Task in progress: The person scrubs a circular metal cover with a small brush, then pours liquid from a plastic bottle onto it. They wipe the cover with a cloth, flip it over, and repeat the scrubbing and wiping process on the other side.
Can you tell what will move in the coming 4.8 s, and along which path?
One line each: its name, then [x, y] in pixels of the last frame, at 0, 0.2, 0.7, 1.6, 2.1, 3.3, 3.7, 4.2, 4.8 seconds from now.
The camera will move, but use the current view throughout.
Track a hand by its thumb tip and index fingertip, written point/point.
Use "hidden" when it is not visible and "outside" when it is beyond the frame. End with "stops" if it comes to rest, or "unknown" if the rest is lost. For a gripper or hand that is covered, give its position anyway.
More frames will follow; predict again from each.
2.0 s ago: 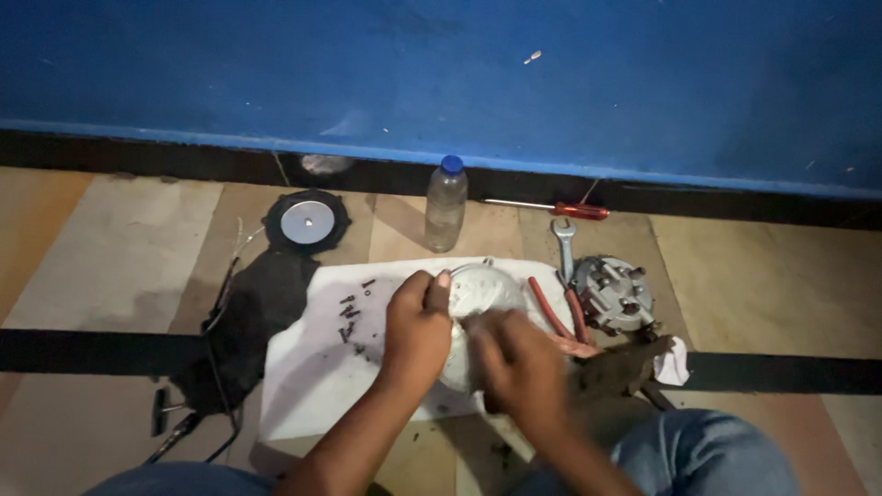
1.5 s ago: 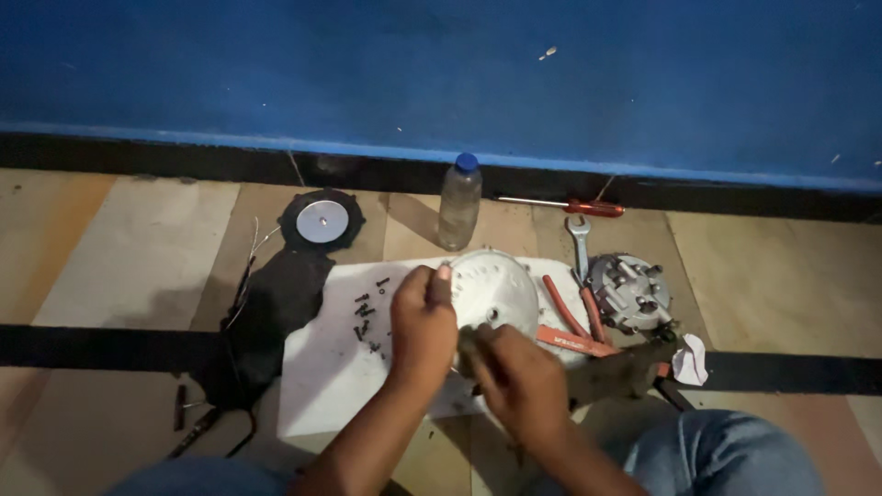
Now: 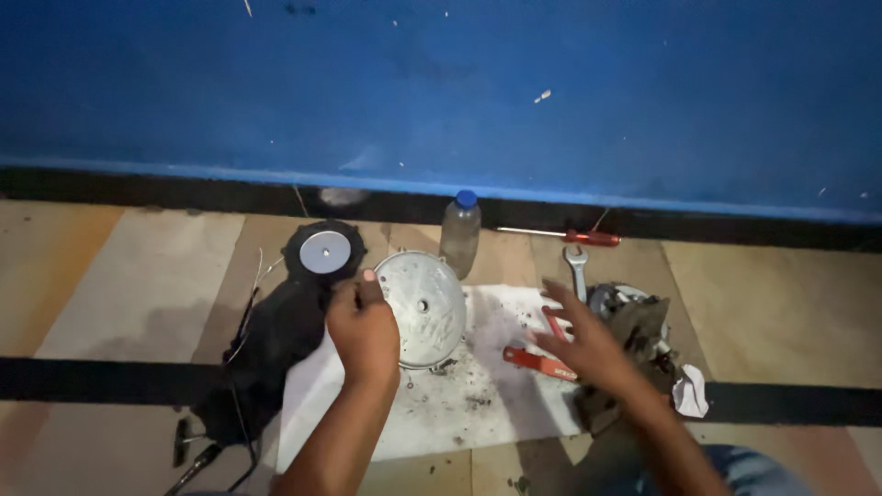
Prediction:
round silver metal cover: [418, 309] [409, 313] [423, 314] [441, 347] stops
clear plastic bottle with blue cap: [460, 234] [460, 234] [495, 247] [504, 318] [494, 320] [544, 269] stops
left hand: [369, 273]/[380, 289] [364, 277]/[372, 293] [400, 286]/[397, 302] [436, 337]/[409, 328] [438, 335]/[411, 328] [445, 344]/[413, 327] [450, 347]/[415, 329] [423, 329]/[403, 324] [420, 370]/[444, 322]
right hand: [532, 335]/[547, 280] [471, 279]/[515, 224] [497, 273]/[521, 226] [542, 345]/[508, 307] [540, 339]/[498, 305] [553, 305]/[570, 252] stops

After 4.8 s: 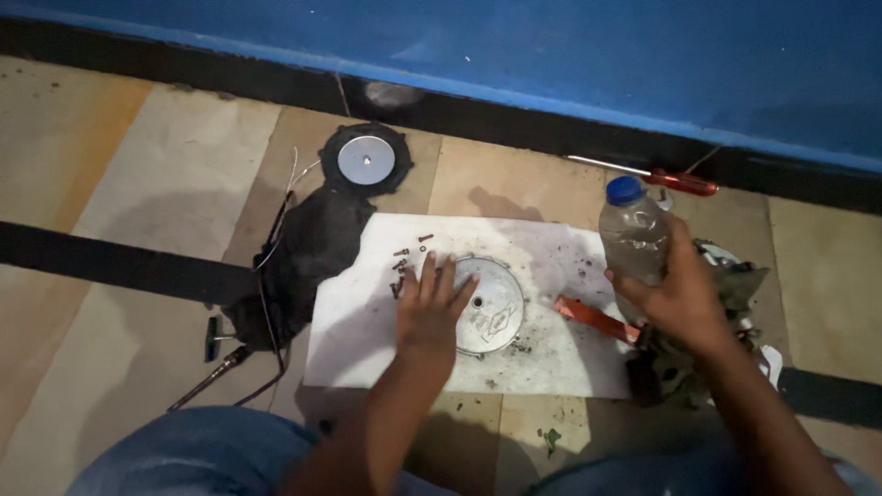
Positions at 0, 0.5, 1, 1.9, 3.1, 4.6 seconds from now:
clear plastic bottle with blue cap: [633, 240] [615, 246] [573, 274] [403, 284] [391, 243] [383, 247]
left hand: [443, 319]/[476, 271] [460, 362]/[471, 250] [552, 339]/[534, 294] [351, 272]/[376, 254] [385, 213]/[347, 240] [376, 213]/[343, 249]
right hand: [609, 274]/[646, 210] [603, 289]/[632, 210] [557, 303]/[585, 246] [514, 340]/[510, 293] [467, 330]/[471, 283] [467, 329]/[469, 280]

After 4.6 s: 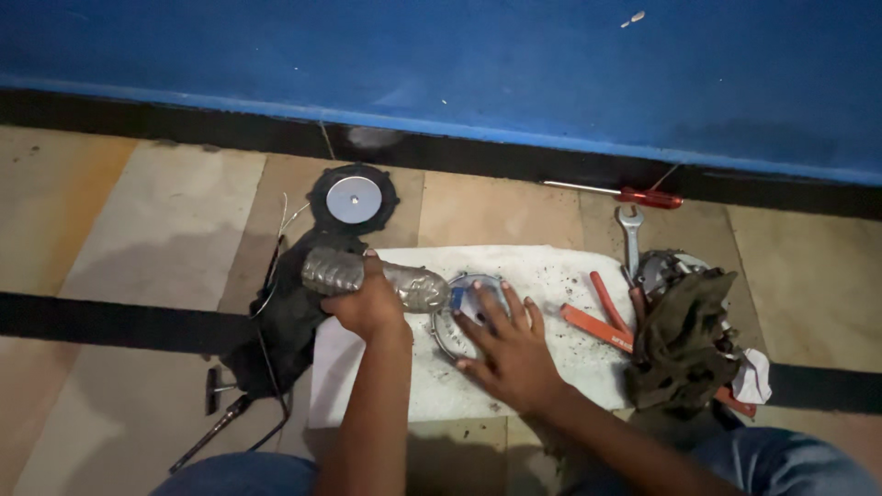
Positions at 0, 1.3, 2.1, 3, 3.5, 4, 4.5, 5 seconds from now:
clear plastic bottle with blue cap: [382, 281] [369, 277] [375, 274] [382, 270] [379, 272] [376, 278] [401, 275] [399, 273]
left hand: [373, 250]/[343, 286] [361, 248]/[328, 284] [349, 243]/[342, 279] [350, 243]/[348, 276] [353, 244]/[347, 279] [358, 247]/[340, 277] [406, 246]/[359, 264] [403, 245]/[356, 262]
right hand: [466, 353]/[465, 306] [460, 338]/[463, 288] [461, 333]/[461, 287] [453, 344]/[452, 293] [460, 352]/[464, 297] [495, 381]/[499, 321] [481, 390]/[482, 332] [487, 396]/[488, 332]

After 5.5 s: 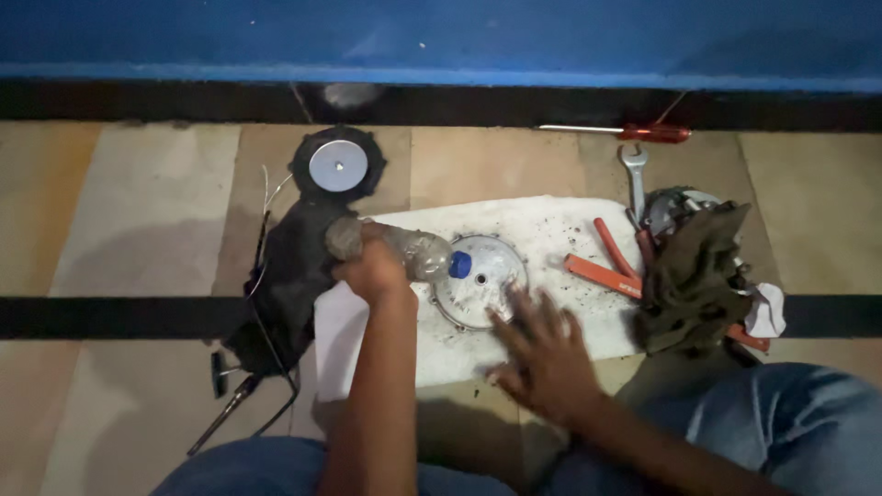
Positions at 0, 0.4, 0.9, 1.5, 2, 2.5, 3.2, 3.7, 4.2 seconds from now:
clear plastic bottle with blue cap: [400, 251] [403, 251] [404, 252] [402, 246] [405, 239] [408, 241] [402, 241] [404, 243] [376, 236]
left hand: [369, 223]/[348, 258] [376, 221]/[354, 253] [377, 221]/[358, 252] [377, 216]/[359, 246] [375, 211]/[358, 237] [377, 211]/[358, 241] [371, 211]/[355, 239] [373, 212]/[356, 243] [365, 207]/[310, 230]
right hand: [489, 359]/[491, 295] [479, 359]/[473, 301] [473, 352]/[462, 294] [456, 323]/[453, 272] [472, 299]/[486, 245] [461, 321]/[458, 273] [451, 318]/[458, 264] [447, 353]/[444, 294] [501, 351]/[496, 299]

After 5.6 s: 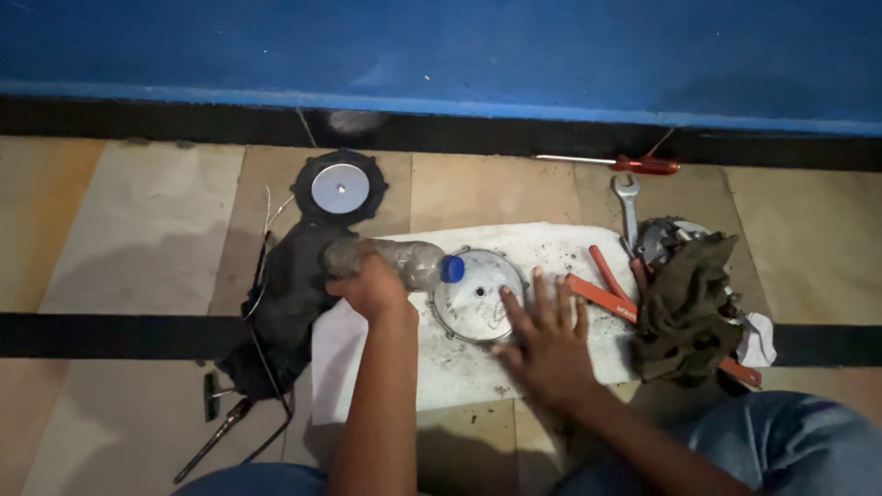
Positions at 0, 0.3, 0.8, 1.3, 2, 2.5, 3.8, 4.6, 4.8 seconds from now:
clear plastic bottle with blue cap: [394, 263] [396, 265] [393, 261] [365, 252] [372, 251] [396, 247] [390, 265] [395, 278] [388, 272]
left hand: [363, 242]/[337, 273] [367, 244]/[341, 271] [372, 240]/[332, 266] [360, 230]/[283, 258] [373, 235]/[284, 257] [398, 226]/[317, 249] [368, 245]/[334, 265] [363, 250]/[341, 271] [356, 247]/[349, 255]
right hand: [482, 356]/[496, 292] [455, 369]/[447, 313] [477, 319]/[489, 260] [516, 319]/[527, 264] [514, 321]/[525, 268] [513, 320]/[523, 266] [534, 295]/[553, 245] [537, 288]/[561, 239] [539, 285]/[562, 235]

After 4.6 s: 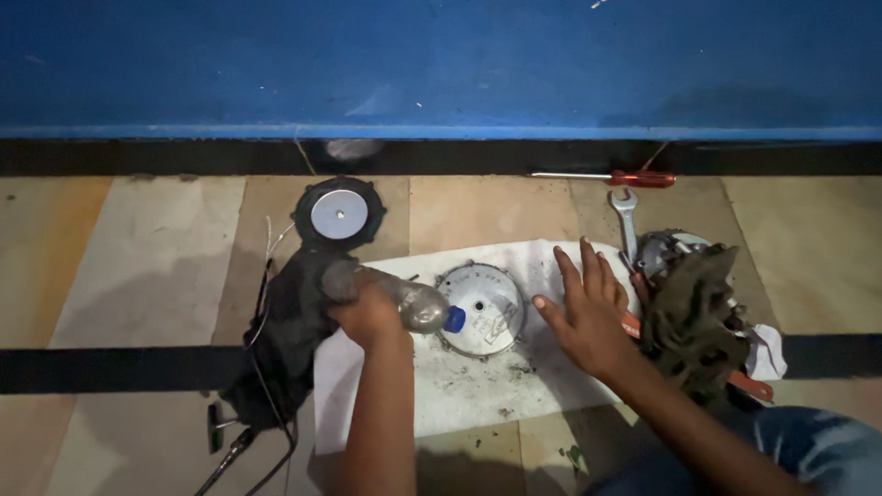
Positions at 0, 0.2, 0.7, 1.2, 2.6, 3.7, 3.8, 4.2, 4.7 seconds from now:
clear plastic bottle with blue cap: [394, 299] [387, 293] [370, 300] [345, 280] [367, 314] stops
dark olive cloth rag: [692, 322] [692, 322] [692, 322] [687, 324] [633, 386] [598, 409] [649, 395] [681, 389] [623, 348]
left hand: [365, 271]/[344, 292] [358, 269]/[352, 276] [338, 282]/[372, 278] [326, 279]/[361, 288] [622, 360]/[610, 365] [591, 377]/[617, 352] [640, 411]/[662, 393] [656, 402]/[673, 345] [400, 305]/[415, 318]
right hand: [537, 303]/[560, 253] [539, 300]/[560, 249] [542, 291]/[566, 239] [611, 270]/[624, 248] [645, 346]/[627, 328] [577, 381]/[548, 378] [566, 383]/[548, 381] [594, 355]/[594, 326] [588, 373]/[583, 327]

